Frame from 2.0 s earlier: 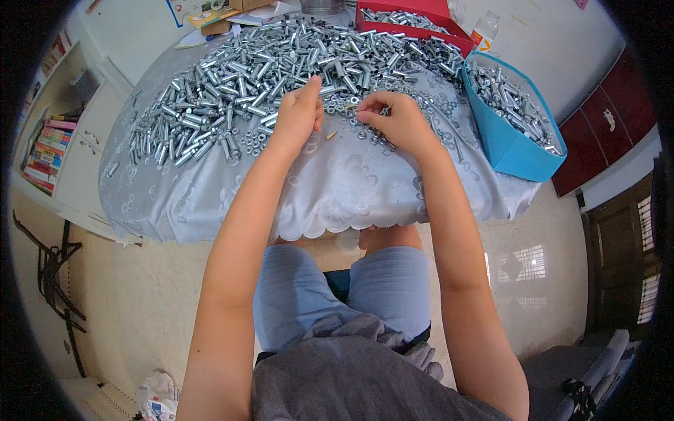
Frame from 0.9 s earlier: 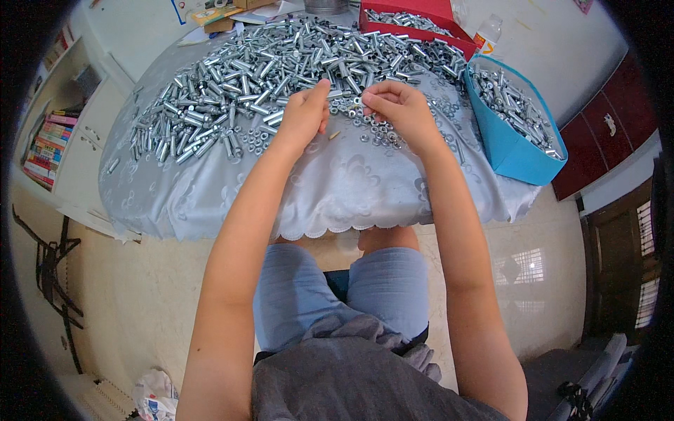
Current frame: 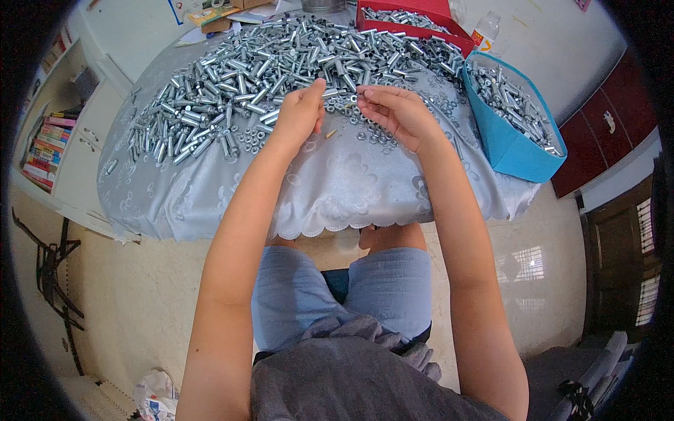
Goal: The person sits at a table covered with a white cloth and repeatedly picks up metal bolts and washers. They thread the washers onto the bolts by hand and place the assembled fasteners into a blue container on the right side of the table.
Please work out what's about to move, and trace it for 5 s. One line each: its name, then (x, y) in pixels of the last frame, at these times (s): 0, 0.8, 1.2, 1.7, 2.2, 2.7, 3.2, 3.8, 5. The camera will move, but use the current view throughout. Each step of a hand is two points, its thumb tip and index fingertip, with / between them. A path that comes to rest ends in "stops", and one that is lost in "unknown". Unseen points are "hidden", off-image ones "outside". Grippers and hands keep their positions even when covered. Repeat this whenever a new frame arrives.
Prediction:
silver sleeved anchor bolt: (330, 93) (333, 94) (331, 94) (332, 95) (332, 94) (332, 94) (333, 95) (336, 96) (344, 96)
right hand: (370, 93)/(361, 91) (366, 94)/(359, 92) (370, 94)/(361, 89) (369, 92)/(359, 93) (367, 96)/(359, 91) (365, 100)/(358, 97) (380, 87)/(370, 87) (387, 87)/(375, 81) (362, 100)/(351, 77)

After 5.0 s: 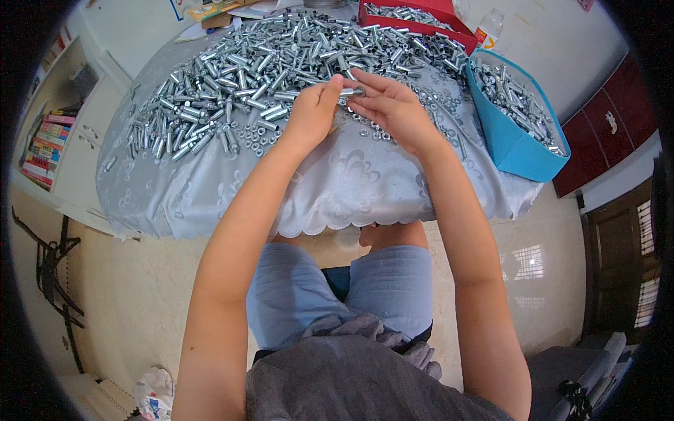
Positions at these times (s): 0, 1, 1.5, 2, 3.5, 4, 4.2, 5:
silver sleeved anchor bolt: (347, 92) (340, 87) (301, 71) (298, 70) (338, 88) (343, 92) (344, 90) (346, 96)
small hex nut: hidden hidden hidden (353, 111) (365, 87) (356, 92) (359, 90) (361, 95)
left hand: (340, 77)/(341, 101) (339, 77)/(324, 103) (304, 66)/(295, 90) (296, 65)/(290, 91) (335, 76)/(320, 102) (339, 76)/(329, 104) (337, 74)/(330, 104) (341, 79)/(331, 108)
right hand: (365, 96)/(353, 73) (363, 90)/(365, 50) (388, 77)/(374, 69) (361, 119)/(362, 109) (368, 92)/(369, 81) (361, 97)/(360, 93) (361, 93)/(361, 93) (361, 102)/(364, 96)

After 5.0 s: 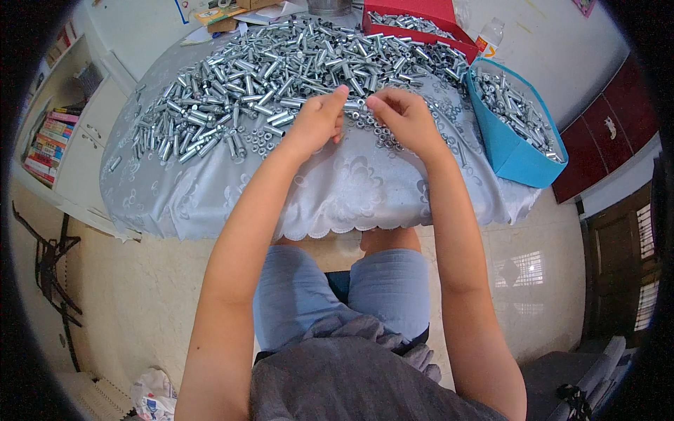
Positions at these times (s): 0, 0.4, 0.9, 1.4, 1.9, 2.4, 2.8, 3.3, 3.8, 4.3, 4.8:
silver threaded bolt: hidden hidden hidden hidden hidden hidden hidden hidden hidden (395, 100) (368, 91)
left hand: (346, 87)/(336, 115) (345, 86)/(335, 116) (346, 88)/(336, 117) (348, 89)/(337, 117) (353, 96)/(340, 121) (286, 58)/(324, 75) (281, 61)/(308, 74) (326, 87)/(324, 88) (299, 110)/(289, 98) (302, 104)/(300, 94) (344, 95)/(339, 84)
right hand: (365, 110)/(368, 104) (363, 112)/(367, 105) (363, 112)/(367, 110) (362, 111)/(366, 107) (366, 100)/(368, 110) (400, 75)/(387, 88) (410, 74)/(399, 86) (394, 123)/(396, 116) (392, 120)/(391, 111) (395, 104)/(397, 96) (385, 89)/(383, 82)

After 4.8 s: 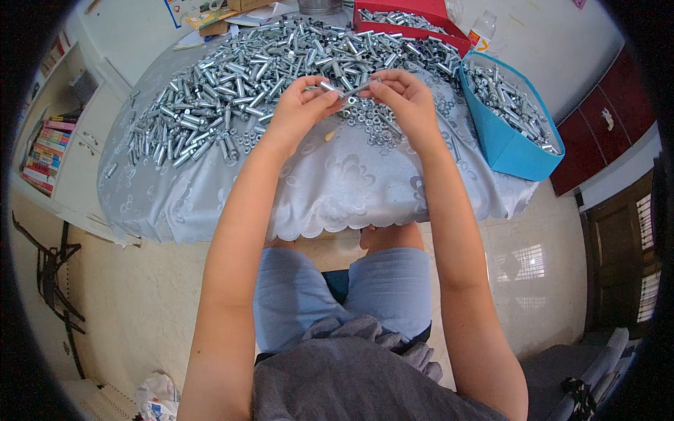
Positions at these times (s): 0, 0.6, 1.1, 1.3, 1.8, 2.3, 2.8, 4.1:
silver threaded bolt: (359, 88) (370, 80) (376, 77) (366, 82) (356, 88) (345, 89) (318, 84) (324, 89)
silver anchor sleeve: (327, 87) (333, 89) (331, 85) (335, 91) (347, 90) (350, 90) (318, 84) (324, 89)
left hand: (335, 93)/(330, 82) (338, 90)/(334, 91) (335, 89)/(330, 87) (337, 91)/(331, 87) (348, 98)/(347, 102) (340, 85)/(341, 89) (305, 73)/(309, 96) (308, 77)/(314, 107)
right hand: (376, 85)/(374, 78) (381, 80)/(379, 73) (386, 78)/(385, 70) (379, 80)/(379, 74) (365, 93)/(358, 81) (358, 100)/(354, 95) (380, 81)/(377, 83) (366, 112)/(367, 105)

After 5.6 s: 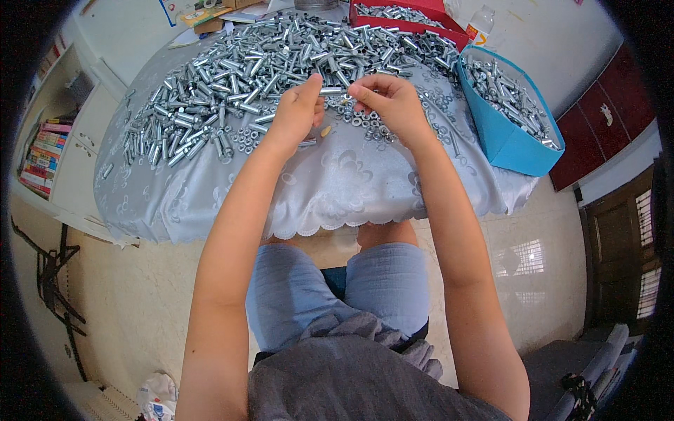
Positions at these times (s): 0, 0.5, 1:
left hand: (320, 75)/(312, 104) (328, 72)/(318, 103) (291, 63)/(288, 91)
right hand: (352, 91)/(351, 90) (351, 92)/(348, 87) (361, 101)/(362, 93)

